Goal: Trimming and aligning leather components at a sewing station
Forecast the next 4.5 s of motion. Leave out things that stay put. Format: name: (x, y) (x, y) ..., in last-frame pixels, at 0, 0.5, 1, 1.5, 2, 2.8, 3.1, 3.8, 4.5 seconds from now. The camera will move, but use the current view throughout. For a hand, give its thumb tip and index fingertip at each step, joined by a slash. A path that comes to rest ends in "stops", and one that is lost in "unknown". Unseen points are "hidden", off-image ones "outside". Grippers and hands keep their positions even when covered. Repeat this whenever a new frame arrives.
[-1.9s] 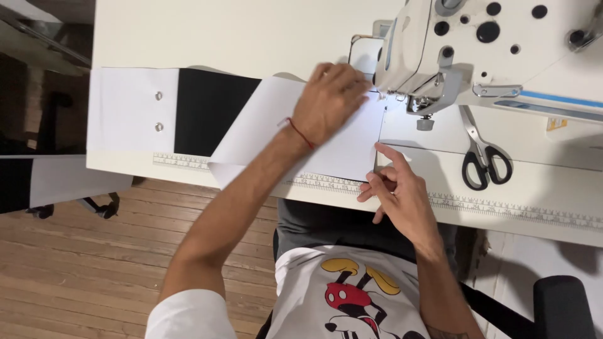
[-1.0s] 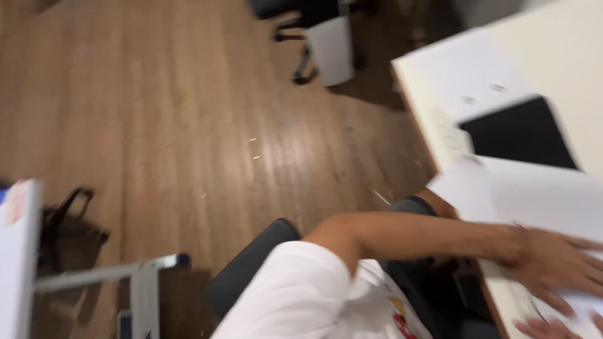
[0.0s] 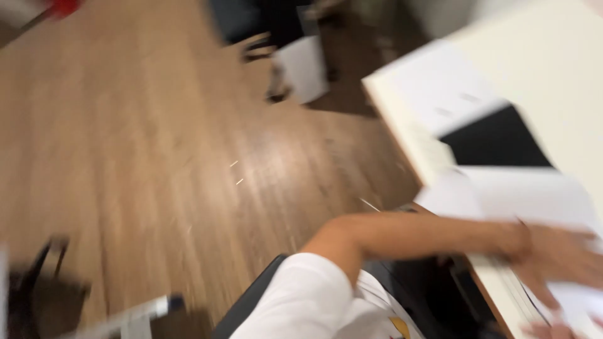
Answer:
black and white leather strip with eyelets: (514, 184) (528, 184) (561, 186) (560, 182) (564, 188) (563, 187) (564, 187) (585, 184) outside
left hand: (554, 312)/(595, 290) (561, 321)/outside (585, 318)/outside (580, 314)/outside (580, 311)/outside (580, 310)/outside (579, 314)/outside outside outside
right hand: (565, 327)/(538, 331) outside (553, 330)/(573, 325) outside outside outside outside (560, 321)/(593, 318) (589, 312)/outside

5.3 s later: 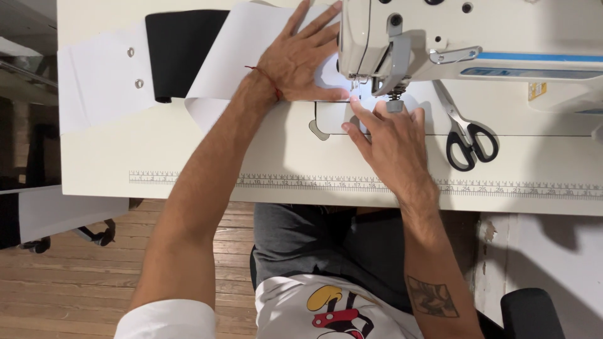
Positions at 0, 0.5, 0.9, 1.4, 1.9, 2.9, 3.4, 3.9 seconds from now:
black and white leather strip with eyelets: (226, 54) (223, 42) (220, 40) (223, 40) (228, 41) (185, 106) (184, 110) (192, 114)
black-handled scissors: (462, 126) (462, 126) (462, 126) (462, 126) (458, 139) (300, 117) (278, 144) (246, 99)
left hand: (350, 96)/(358, 37) (346, 84)/(354, 20) (339, 81)/(346, 21) (343, 83)/(338, 31) (343, 45)/outside (234, 10)/(234, 9) (264, 34)/(263, 26) (256, 18)/(255, 17)
right hand: (347, 124)/(352, 101) (489, 133)/(510, 119) (529, 152)/(595, 131) (543, 154)/(599, 139) (463, 162)/(484, 140) (317, 114)/(293, 127) (313, 136)/(284, 147) (276, 89)/(256, 108)

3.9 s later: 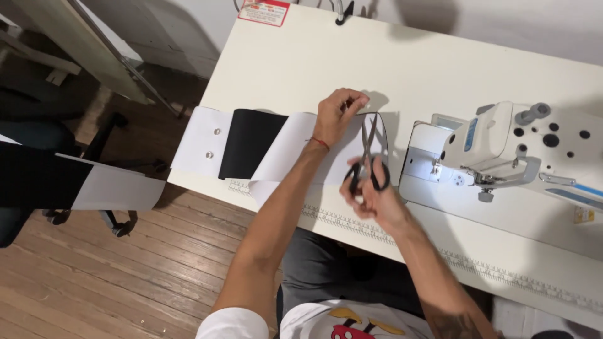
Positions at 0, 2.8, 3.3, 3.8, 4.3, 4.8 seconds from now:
black and white leather strip with eyelets: (287, 151) (308, 162) (311, 167) (310, 172) (305, 175) (313, 175)
black-handled scissors: (367, 158) (553, 228) stops
left hand: (367, 101)/(365, 100) (290, 130)/(284, 130) (286, 84)/(292, 77) (284, 145)/(278, 142) (122, 288)/(121, 291) (313, 105)/(329, 86)

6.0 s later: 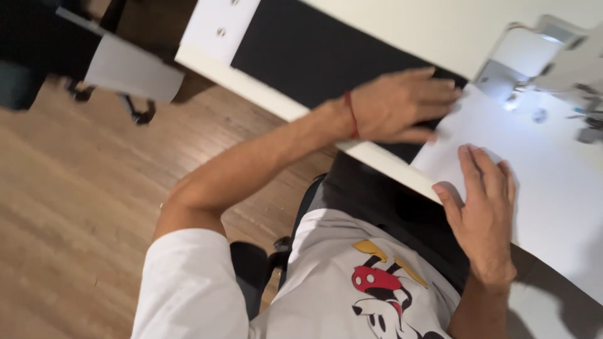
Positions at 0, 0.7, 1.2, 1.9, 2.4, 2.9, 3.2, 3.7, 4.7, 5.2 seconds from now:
black and white leather strip with eyelets: (344, 71) (377, 87) (393, 106) (387, 104) (391, 100) (394, 91) (392, 92) (392, 92) (389, 89) (385, 90)
left hand: (436, 141)/(448, 104) (437, 163)/(470, 112) (470, 184)/(501, 132) (442, 177)/(498, 127) (439, 175)/(503, 124) (444, 169)/(503, 118) (444, 169)/(506, 117) (446, 167)/(507, 116) (451, 165)/(503, 114) (447, 167)/(497, 117)
right hand: (437, 187)/(465, 149) (419, 175)/(464, 130) (477, 178)/(521, 153) (462, 168)/(495, 132) (466, 167)/(501, 129) (469, 161)/(505, 122) stops

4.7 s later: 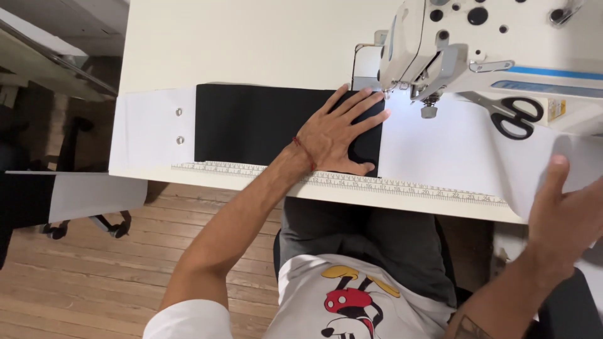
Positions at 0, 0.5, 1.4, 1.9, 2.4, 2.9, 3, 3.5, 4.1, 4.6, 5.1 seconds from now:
black and white leather strip with eyelets: (292, 127) (289, 129) (290, 129) (291, 128) (291, 123) (292, 120) (293, 117) (294, 110) (295, 104) (294, 102) (294, 98)
left hand: (373, 167)/(389, 111) (370, 170)/(385, 115) (366, 171)/(387, 112) (373, 173)/(381, 107) (372, 168)/(384, 101) (376, 162)/(384, 96) (376, 161)/(383, 95) (377, 153)/(379, 87) (381, 144)/(378, 87) (378, 148)/(375, 90) (378, 143)/(372, 84)

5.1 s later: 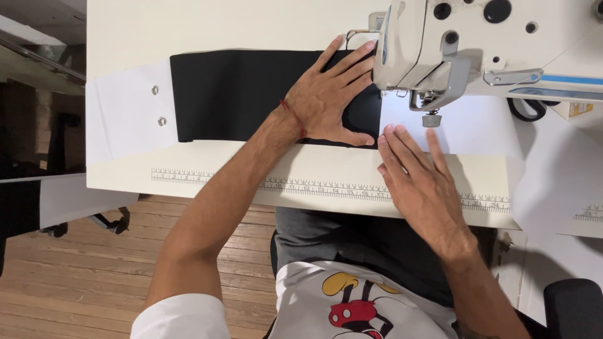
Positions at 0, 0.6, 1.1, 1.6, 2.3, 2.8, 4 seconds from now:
black and white leather strip with eyelets: (280, 96) (281, 89) (281, 77) (280, 66) (281, 55) (282, 48) (276, 43)
left hand: (375, 143)/(369, 76) (377, 134)/(389, 64) (378, 123)/(372, 69) (379, 114)/(381, 48) (378, 104)/(378, 40) (376, 98)/(376, 38) (362, 88)/(375, 26)
right hand: (383, 167)/(380, 138) (374, 166)/(383, 132) (374, 159)/(386, 121) (377, 153)/(390, 116) (379, 148)/(393, 106) (380, 143)/(397, 100) (544, 184)/outside

